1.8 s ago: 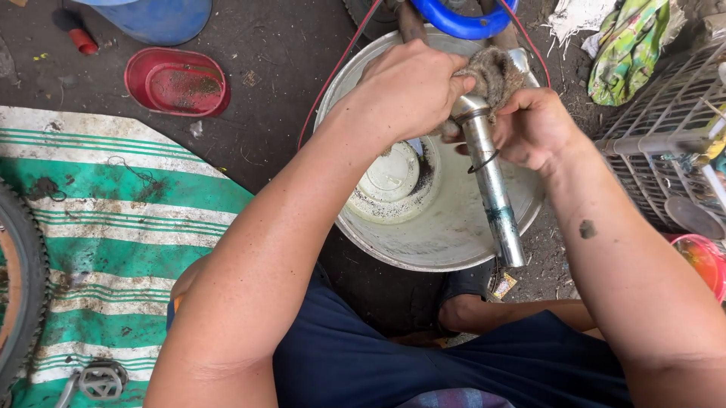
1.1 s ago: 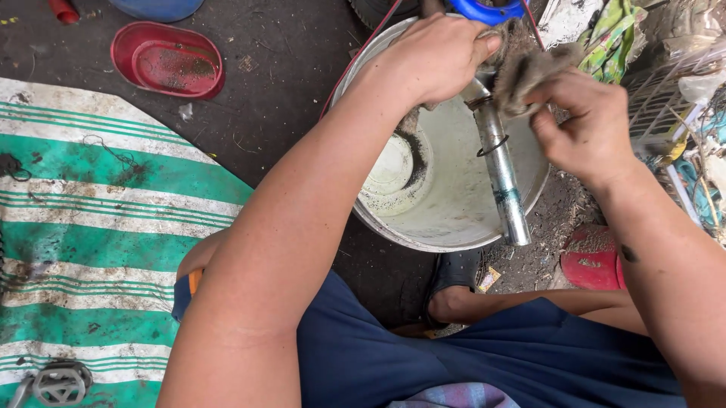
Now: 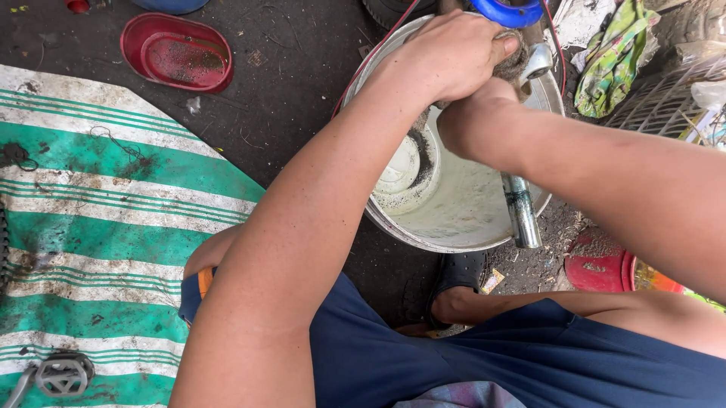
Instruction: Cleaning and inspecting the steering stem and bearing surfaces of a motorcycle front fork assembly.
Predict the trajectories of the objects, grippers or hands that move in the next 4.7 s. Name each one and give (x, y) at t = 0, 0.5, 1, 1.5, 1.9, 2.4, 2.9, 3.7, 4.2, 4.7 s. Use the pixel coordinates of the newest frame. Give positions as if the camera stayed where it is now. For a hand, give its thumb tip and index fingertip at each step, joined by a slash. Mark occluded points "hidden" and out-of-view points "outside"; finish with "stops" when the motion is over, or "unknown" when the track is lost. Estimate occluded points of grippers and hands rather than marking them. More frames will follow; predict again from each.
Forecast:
dirty brown rag: (510, 57) (539, 75) (525, 68) (525, 81) (543, 100) (550, 66) (533, 83) (477, 91) (518, 79) (510, 88)
left hand: (514, 39)/(495, 50) (507, 35)/(479, 57) (510, 36)/(485, 57) (504, 43)/(478, 50) (502, 50)/(470, 67) (510, 39)/(481, 59) (509, 38)/(499, 37) (493, 56)/(470, 66) (495, 47)/(458, 71) (505, 47)/(464, 74)
right hand: (469, 133)/(463, 130) (614, 89)/(584, 80) (562, 126)/(565, 105) (551, 128)/(552, 122) (576, 134)/(573, 95) (585, 83)/(603, 97) (537, 113)/(538, 121) (477, 141)/(487, 136) (529, 103)/(531, 99) (555, 69)/(476, 98)

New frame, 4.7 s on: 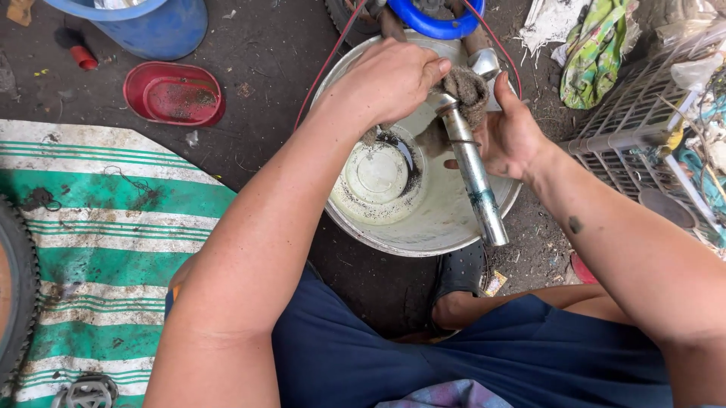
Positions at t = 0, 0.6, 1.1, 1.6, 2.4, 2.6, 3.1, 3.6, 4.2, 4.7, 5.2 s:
dirty brown rag: (463, 96) (463, 93) (471, 98) (458, 112) (492, 96) (503, 91) (464, 94) (466, 81) (428, 94) (470, 75) (391, 139)
left hand: (447, 59)/(414, 89) (451, 72)/(426, 92) (447, 74)/(421, 94) (448, 64)/(413, 88) (441, 69)/(412, 93) (442, 65)/(409, 92) (443, 69)/(416, 90) (439, 56)/(404, 89) (437, 51)/(418, 77) (446, 54)/(441, 68) (443, 80)/(432, 83)
right hand: (503, 74)/(438, 108) (503, 52)/(425, 78) (504, 46)/(467, 62) (469, 146)/(472, 149) (487, 109)/(492, 115) (535, 99)/(520, 104) (464, 116)/(467, 127) (477, 127)/(491, 117) (419, 127)/(428, 117) (478, 117)/(485, 106) (402, 169)/(389, 157)

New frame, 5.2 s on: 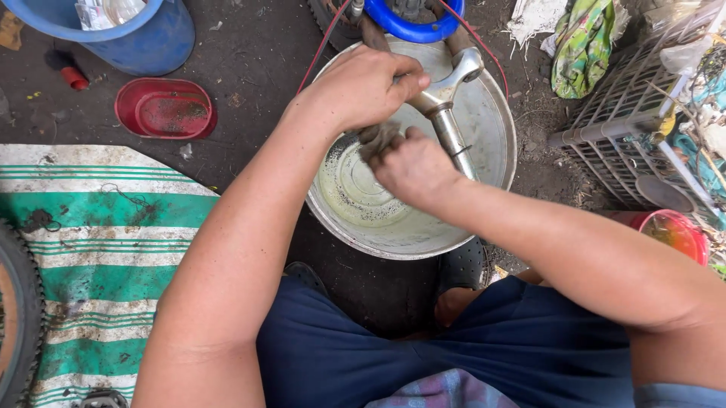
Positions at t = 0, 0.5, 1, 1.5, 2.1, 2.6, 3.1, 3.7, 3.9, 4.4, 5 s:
dirty brown rag: (381, 141) (400, 146) (399, 127) (405, 125) (397, 121) (400, 127) (373, 167) (421, 120) (417, 119) (414, 125) (417, 128)
blue and silver front fork assembly: (434, 100) (436, 98) (437, 94) (434, 90) (423, 96) (424, 95) (420, 91) (422, 89) (422, 90) stops
left hand: (426, 80)/(416, 82) (387, 112)/(424, 103) (401, 135)/(385, 118) (402, 143)/(382, 129) (389, 132)/(385, 117) (382, 136)/(380, 131) (373, 156)/(361, 148) (426, 122)/(425, 105) (423, 123)/(414, 114) (421, 127)/(409, 122) (420, 126)/(418, 130)
right hand: (393, 170)/(380, 158) (422, 135)/(420, 122) (475, 82)/(483, 91) (455, 60)/(475, 49) (444, 71)/(454, 57) (443, 75)/(460, 66) (438, 83)/(464, 64) (437, 83)/(465, 57) (440, 83)/(469, 56) (446, 82)/(476, 67) (448, 80)/(484, 69)

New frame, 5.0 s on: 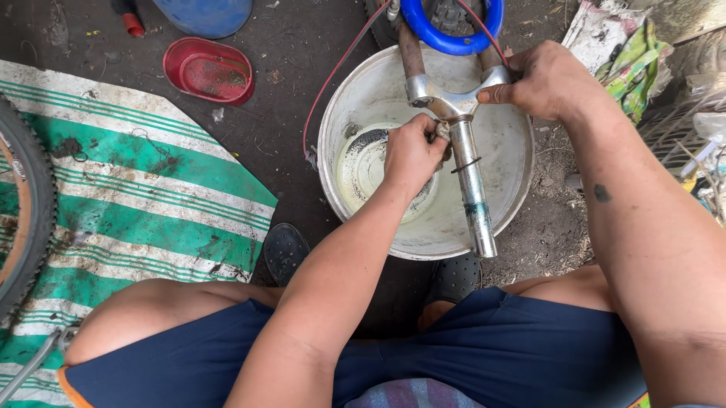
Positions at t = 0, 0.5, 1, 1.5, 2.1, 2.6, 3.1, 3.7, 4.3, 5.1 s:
dirty brown rag: (438, 138) (429, 135) (426, 133) (450, 124) (427, 144) (425, 145) (433, 149) (427, 166) (435, 125) (410, 125)
left hand: (441, 136)/(439, 140) (429, 132)/(434, 134) (428, 141)/(432, 121) (452, 124)/(450, 114) (423, 144)/(431, 153) (433, 132)/(433, 130) (449, 113)/(441, 126) (440, 121)/(433, 125) (430, 100)/(424, 120) (419, 125)/(415, 117)
right hand: (477, 99)/(514, 96) (481, 100)/(511, 98) (469, 99)/(515, 94) (466, 101)/(516, 94) (467, 103)/(510, 95) (464, 101)/(508, 91) stops

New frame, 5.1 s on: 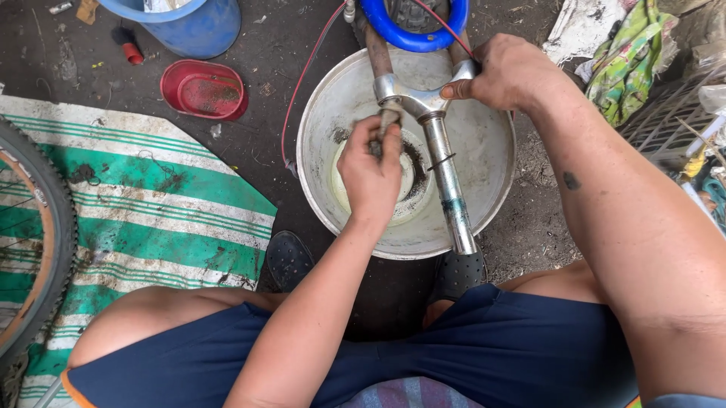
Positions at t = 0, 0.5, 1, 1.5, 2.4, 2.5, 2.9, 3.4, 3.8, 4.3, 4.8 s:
dirty brown rag: (383, 128) (379, 113) (384, 149) (393, 143) (367, 161) (365, 170) (432, 175) (507, 115) (469, 85) (457, 85) (456, 101)
left hand: (391, 128)/(388, 119) (433, 113)/(445, 94) (365, 160)/(390, 144) (372, 146)/(405, 67) (390, 144)/(415, 86) (392, 137)/(414, 84) (385, 145)/(413, 88) (380, 135)/(414, 81) (384, 142)/(410, 80) (380, 112)/(410, 84) (383, 122)/(407, 88)
right hand: (437, 97)/(486, 84) (452, 83)/(484, 90) (447, 85)/(476, 87) (444, 85)/(474, 83) (350, 183)/(387, 143) (368, 167)/(393, 151) (454, 154)/(441, 151) (532, 96)/(515, 89) (467, 129)/(441, 101) (453, 124)/(430, 116) (462, 122)/(440, 112)

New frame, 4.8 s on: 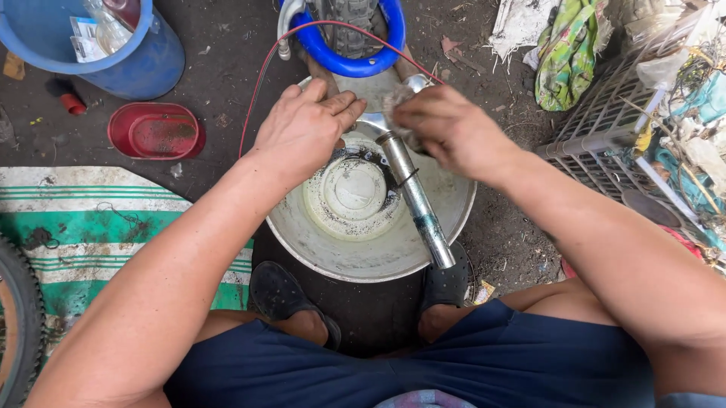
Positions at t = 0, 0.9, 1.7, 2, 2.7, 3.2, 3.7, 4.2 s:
dirty brown rag: (406, 113) (418, 137) (384, 177) (413, 167) (382, 122) (445, 151) (419, 154) (405, 172)
left hand: (341, 141)/(357, 104) (324, 133)/(360, 108) (326, 134)/(360, 110) (326, 133)/(360, 109) (332, 133)/(364, 110) stops
right hand: (415, 133)/(393, 127) (405, 122)/(402, 114) (385, 164)/(377, 153) (412, 149)/(404, 132) (390, 162)/(383, 161) (457, 146)/(432, 141) (420, 155)/(391, 145) (412, 159)/(396, 147)

